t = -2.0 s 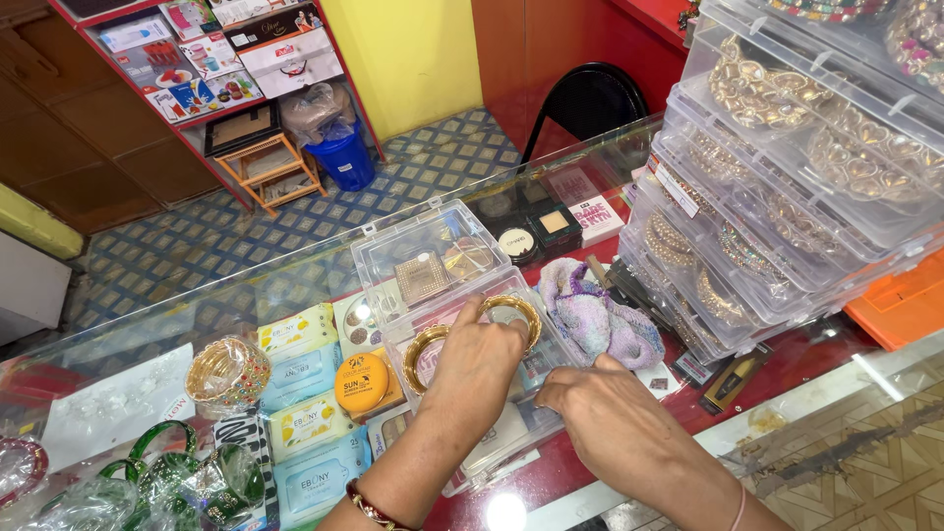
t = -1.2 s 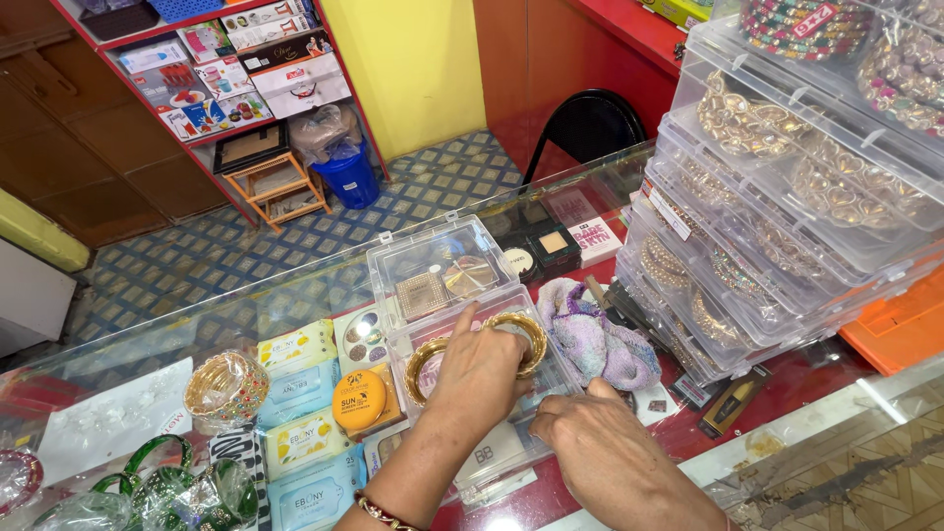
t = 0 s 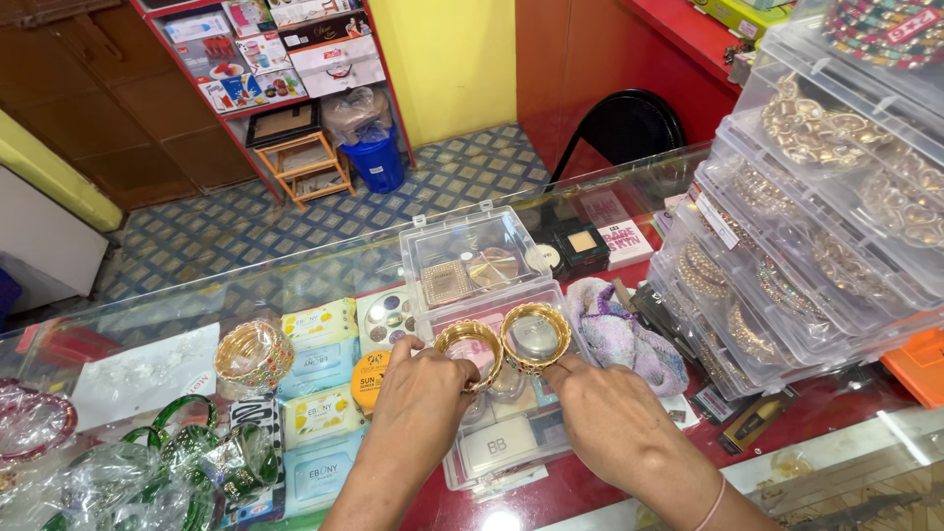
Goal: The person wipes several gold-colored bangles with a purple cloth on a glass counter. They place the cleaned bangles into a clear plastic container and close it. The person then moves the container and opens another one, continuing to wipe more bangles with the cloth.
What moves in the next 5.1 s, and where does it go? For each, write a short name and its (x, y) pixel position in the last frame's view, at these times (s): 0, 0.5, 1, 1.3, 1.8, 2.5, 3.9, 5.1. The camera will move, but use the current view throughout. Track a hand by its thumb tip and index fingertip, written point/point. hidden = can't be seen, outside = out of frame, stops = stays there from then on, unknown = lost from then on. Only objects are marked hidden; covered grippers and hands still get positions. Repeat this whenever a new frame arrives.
wrapped gold bangle stack with colorful stones: hidden hidden outside outside outside outside outside (364, 349)
gold bangle stack: (468, 354) (467, 348) (488, 339) (488, 339) (488, 339) (488, 339) (488, 339) hidden
left hand: (466, 391)/(471, 383) (453, 388)/(466, 392) (451, 389)/(459, 371) (398, 402)/(408, 379) (102, 502)/(96, 454) outside outside (406, 394)/(342, 281)
right hand: (587, 404)/(556, 371) (581, 393)/(556, 367) (563, 403)/(554, 383) (467, 405)/(454, 364) (169, 475)/(117, 448) outside outside (399, 397)/(378, 365)

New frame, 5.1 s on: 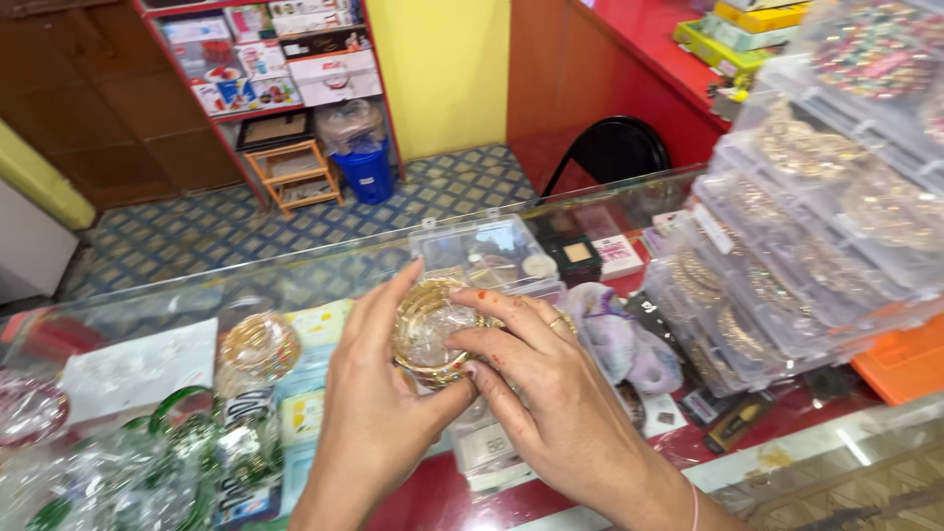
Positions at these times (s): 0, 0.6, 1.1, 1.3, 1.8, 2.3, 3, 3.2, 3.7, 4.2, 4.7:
purple cloth: hidden (577, 316) (556, 292) (480, 293) (463, 280) (475, 315) (418, 328) (423, 347) (556, 339) (482, 353) (533, 349)
wrapped gold bangle stack with colorful stones: (437, 329) (523, 298) (506, 319) (496, 325) (467, 340) (436, 356) (419, 313) (432, 309) (456, 357) (442, 377) (468, 359)
left hand: (470, 375)/(416, 263) (545, 311)/(495, 254) (469, 273)/(511, 266) (425, 278)/(480, 291) (401, 293)/(452, 284) (346, 315)/(419, 292) (378, 358)/(430, 325) (367, 328)/(422, 302) (399, 324)/(467, 295) (407, 334)/(460, 318) (425, 327)/(463, 307)
right hand: (476, 374)/(457, 343) (604, 343)/(584, 281) (607, 330)/(583, 276) (497, 345)/(481, 282) (455, 328)/(453, 279) (488, 295)/(453, 288) (440, 410)/(399, 376) (480, 406)/(448, 387) (579, 355)/(589, 291) (507, 438)/(474, 395) (529, 393)/(528, 359)

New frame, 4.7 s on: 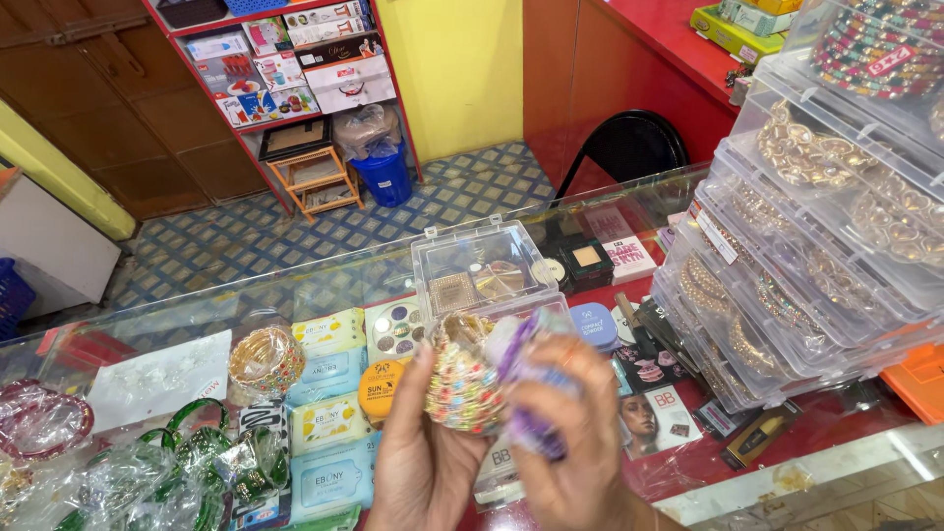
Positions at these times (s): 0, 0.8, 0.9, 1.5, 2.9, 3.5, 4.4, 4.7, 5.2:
purple cloth: (531, 369) (637, 335) (606, 371) (526, 382) (530, 375) (540, 384) (553, 402) (547, 384) (568, 358)
wrapped gold bangle stack with colorful stones: (463, 381) (463, 391) (457, 386) (451, 368) (477, 385) (491, 400) (501, 394) (482, 398) (486, 395)
left hand: (418, 349)/(459, 326) (389, 350)/(474, 344) (379, 352)/(455, 344) (405, 352)/(429, 311) (473, 368)/(434, 315) (438, 390)/(434, 317) (455, 371)/(460, 320) (427, 360)/(469, 325) (517, 427)/(479, 329)
right hand: (522, 418)/(518, 384) (652, 348)/(704, 328) (589, 384)/(646, 362) (551, 393)/(530, 371) (531, 341)/(507, 326) (560, 353)/(536, 328) (556, 355)/(536, 342) (538, 404)/(534, 368) (566, 354)/(567, 319)

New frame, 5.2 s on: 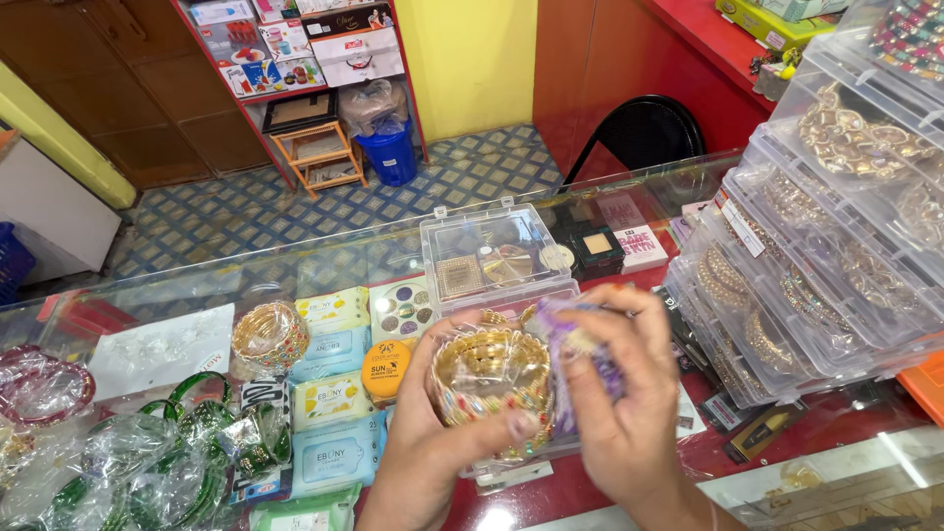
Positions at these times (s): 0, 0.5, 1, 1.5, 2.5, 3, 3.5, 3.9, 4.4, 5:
purple cloth: (578, 351) (514, 374) (584, 390) (525, 377) (545, 377) (593, 362) (583, 377) (529, 419) (559, 383) (646, 340)
wrapped gold bangle stack with colorful stones: (491, 386) (485, 402) (476, 385) (473, 367) (481, 379) (509, 393) (499, 412) (459, 380) (449, 388) (467, 385)
left hand: (523, 422)/(485, 318) (551, 437)/(503, 331) (533, 429)/(452, 311) (421, 359)/(484, 347) (493, 404)/(466, 306) (486, 403)/(462, 311) (429, 390)/(471, 319) (456, 399)/(436, 321) (381, 366)/(450, 338) (432, 369)/(435, 330)
right hand: (577, 347)/(579, 311) (518, 431)/(512, 399) (581, 398)/(565, 367) (503, 455)/(490, 425) (539, 440)/(521, 387) (591, 343)/(570, 313) (573, 362)/(550, 333) (520, 460)/(504, 413) (538, 446)/(528, 422) (644, 365)/(631, 345)

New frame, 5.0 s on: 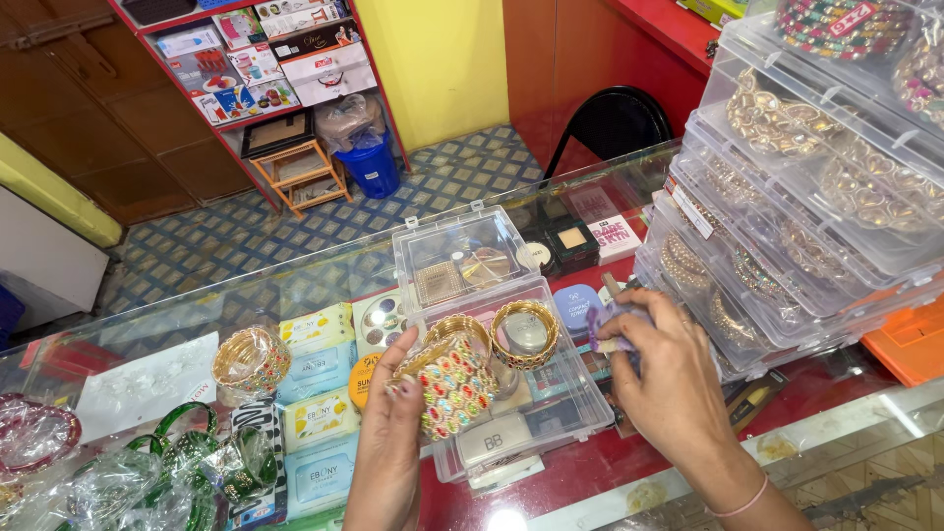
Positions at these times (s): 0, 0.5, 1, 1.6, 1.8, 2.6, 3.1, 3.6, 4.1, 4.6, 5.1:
purple cloth: (617, 327) (647, 358) stops
wrapped gold bangle stack with colorful stones: (447, 386) (481, 390) (478, 399) (470, 414) (466, 417) (463, 421) (453, 410) stops
wrapped gold bangle stack with colorful stones: (251, 361) (251, 361) (251, 361) (251, 361) (251, 361) (251, 361) (251, 361) (251, 361) (258, 353) (355, 371) (441, 338)
left hand: (408, 374)/(413, 334) (511, 422)/(449, 327) (523, 453)/(449, 340) (506, 469)/(464, 375) (504, 460)/(461, 378) (448, 442)/(451, 384) (434, 430)/(430, 377) (336, 375)/(298, 331) (303, 391)/(284, 334) (380, 402)/(350, 305) (470, 375)/(426, 288)
right hand: (620, 352)/(607, 333) (571, 360)/(546, 346) (529, 407)/(522, 379) (526, 424)/(517, 390) (528, 423)/(516, 394) (529, 424)/(512, 392) (521, 413)/(511, 376) (439, 409)/(421, 369) (408, 414)/(394, 369) (435, 402)/(418, 357) (517, 366)/(498, 326)

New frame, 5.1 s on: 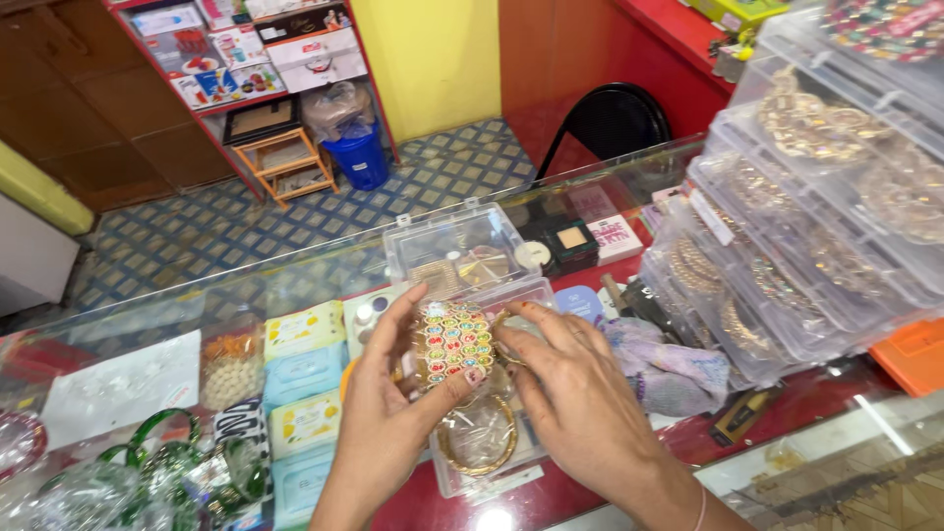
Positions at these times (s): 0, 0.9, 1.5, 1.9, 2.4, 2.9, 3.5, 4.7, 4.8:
purple cloth: (667, 369) (502, 387) (527, 364) (574, 325) (519, 389) (514, 398) (568, 358) (559, 395) (566, 386)
wrapped gold bangle stack with colorful stones: (451, 348) (454, 383) (516, 434) (504, 435) (457, 390) (450, 369) (449, 382) (533, 450) (540, 451)
left hand: (474, 381)/(427, 288) (530, 437)/(473, 313) (529, 485)/(479, 348) (495, 471)/(467, 321) (387, 371)/(452, 338) (397, 361)/(453, 340) (380, 364)/(459, 330) (558, 499)/(492, 336) (559, 510)/(498, 344)
right hand: (522, 370)/(502, 328) (503, 453)/(475, 384) (537, 339)/(510, 344) (595, 287)/(606, 268) (540, 380)/(494, 315) (526, 447)/(488, 406) (575, 392)/(552, 348) (567, 395)/(536, 352) (564, 376)/(537, 341)

